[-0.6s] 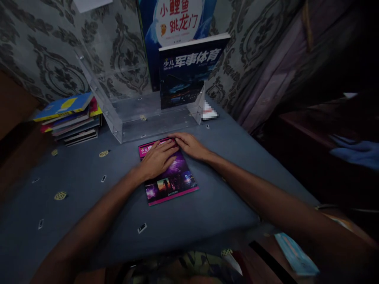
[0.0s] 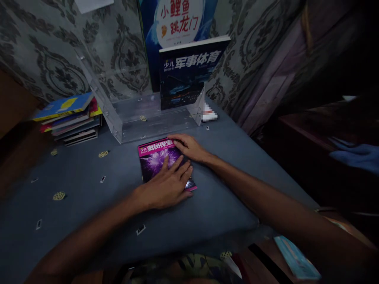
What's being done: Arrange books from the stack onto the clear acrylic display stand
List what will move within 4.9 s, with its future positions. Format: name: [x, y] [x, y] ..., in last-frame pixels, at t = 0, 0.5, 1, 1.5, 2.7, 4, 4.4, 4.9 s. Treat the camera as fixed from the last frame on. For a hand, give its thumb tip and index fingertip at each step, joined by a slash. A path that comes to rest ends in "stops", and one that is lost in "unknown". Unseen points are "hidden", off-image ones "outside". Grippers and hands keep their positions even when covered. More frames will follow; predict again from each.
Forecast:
magenta and purple book: [166, 169] [163, 162] stops
left hand: [194, 193]/[195, 171] [188, 181]/[192, 166] [189, 193]/[195, 176] [171, 166]/[178, 159] [146, 150]/[148, 142] [167, 141]/[171, 136] [169, 144]/[173, 139] [173, 156]/[180, 153]
right hand: [174, 142]/[165, 138] [174, 143]/[165, 139] [173, 146]/[163, 142] [170, 150]/[163, 143] [165, 205]/[152, 186] [186, 196]/[173, 180] [188, 193]/[177, 186] [191, 192]/[182, 189]

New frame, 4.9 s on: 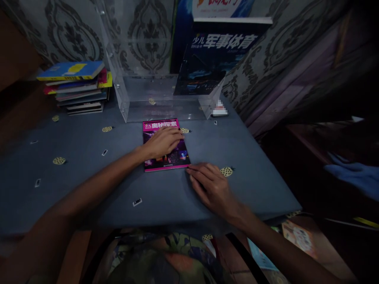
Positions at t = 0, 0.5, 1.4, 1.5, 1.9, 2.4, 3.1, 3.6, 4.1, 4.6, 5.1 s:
magenta and purple book: [165, 145] [165, 144] [164, 146] [166, 146] [166, 146] [168, 149] [162, 154] stops
left hand: [179, 142]/[185, 140] [182, 157]/[190, 157] [161, 138]/[166, 132] [156, 134]/[158, 128] [154, 134]/[154, 127] [160, 135]/[162, 125] [181, 153]/[177, 139] stops
right hand: [192, 176]/[183, 173] [192, 174]/[184, 170] [167, 149]/[162, 141] [161, 141]/[157, 133] [168, 132]/[167, 122] [178, 125]/[175, 123] [173, 131]/[163, 126] [175, 130]/[165, 124] [185, 134]/[174, 130] [201, 143]/[191, 141] [205, 147]/[193, 144]

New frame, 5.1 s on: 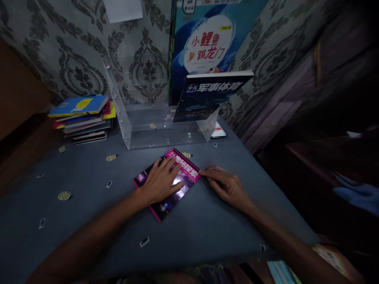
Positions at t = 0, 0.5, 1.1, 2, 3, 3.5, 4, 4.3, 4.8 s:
magenta and purple book: [168, 182] [165, 177] [167, 177] [164, 179] [159, 171] stops
left hand: [184, 183]/[181, 165] [177, 170]/[177, 159] [166, 164]/[172, 157] [152, 181]/[155, 170] [167, 199]/[165, 183] [168, 197]/[168, 187] [168, 198]/[167, 186] [171, 209]/[173, 190] [178, 228]/[182, 191]
right hand: [208, 177]/[196, 173] [204, 175]/[192, 168] [197, 187]/[186, 179] [177, 212]/[162, 207] [182, 180]/[171, 181] [187, 187]/[176, 188] [188, 201]/[176, 196] [192, 203]/[176, 195] [192, 203]/[176, 196]

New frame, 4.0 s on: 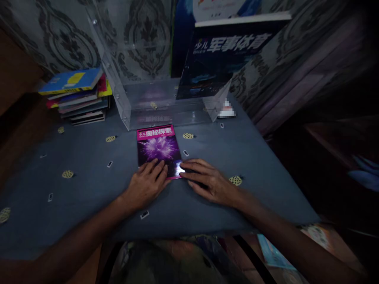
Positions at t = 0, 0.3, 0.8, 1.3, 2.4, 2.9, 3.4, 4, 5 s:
magenta and purple book: [160, 153] [160, 153] [159, 155] [159, 156] [160, 156] [162, 158] [170, 153] [192, 153] [244, 37]
left hand: [169, 178]/[168, 167] [171, 188]/[174, 170] [178, 205]/[183, 171] [178, 152]/[177, 135] [143, 139]/[144, 132] [141, 125]/[142, 128] unknown
right hand: [189, 181]/[177, 177] [192, 183]/[177, 176] [193, 183]/[176, 176] [193, 184]/[177, 176] [160, 142]/[163, 129] [161, 142]/[164, 129] [177, 128]/[175, 120] [213, 144]/[239, 110] [291, 27]/outside

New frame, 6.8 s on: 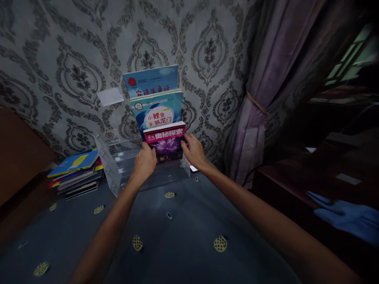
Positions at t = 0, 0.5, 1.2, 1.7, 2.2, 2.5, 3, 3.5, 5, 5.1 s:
blue book with yellow patch: [75, 163] [75, 163] [75, 163] [75, 163] [75, 163] [75, 163] [75, 163] [75, 163] [76, 171] [76, 173]
left hand: [152, 149]/[150, 147] [152, 148]/[151, 145] [151, 147]/[150, 145] [150, 146]/[151, 148] [150, 146]/[152, 147] [151, 148]/[151, 148] [152, 150]/[151, 149] [118, 173]/[118, 165] [80, 181]/[85, 167] [79, 186]/[85, 170]
right hand: [182, 141]/[178, 141] [182, 139]/[180, 142] [184, 134]/[182, 140] [182, 132]/[183, 140] [183, 132]/[183, 140] [183, 132]/[181, 137] [184, 135]/[182, 136] [183, 169]/[184, 158] [177, 194]/[175, 193] [176, 194]/[174, 193]

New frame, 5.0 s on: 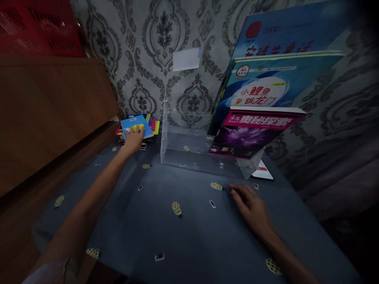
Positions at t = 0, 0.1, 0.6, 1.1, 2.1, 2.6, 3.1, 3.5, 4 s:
blue book with yellow patch: [136, 128] [136, 129] [135, 153] [136, 175] [194, 209] [193, 206] [194, 207] [191, 204] [183, 209]
left hand: [138, 137]/[143, 127] [137, 141]/[143, 130] [131, 172]/[142, 157] [139, 161]/[140, 155] [185, 176]/[190, 171] [183, 181]/[192, 179] [181, 178]/[187, 176] [176, 180]/[182, 175] [182, 179]/[188, 176]
right hand: [231, 190]/[225, 187] [231, 190]/[225, 187] [230, 191]/[225, 187] [229, 193]/[224, 189] [207, 190]/[203, 180] [198, 193]/[189, 179] [196, 189]/[192, 179] [205, 189]/[200, 178] [218, 185]/[211, 177]

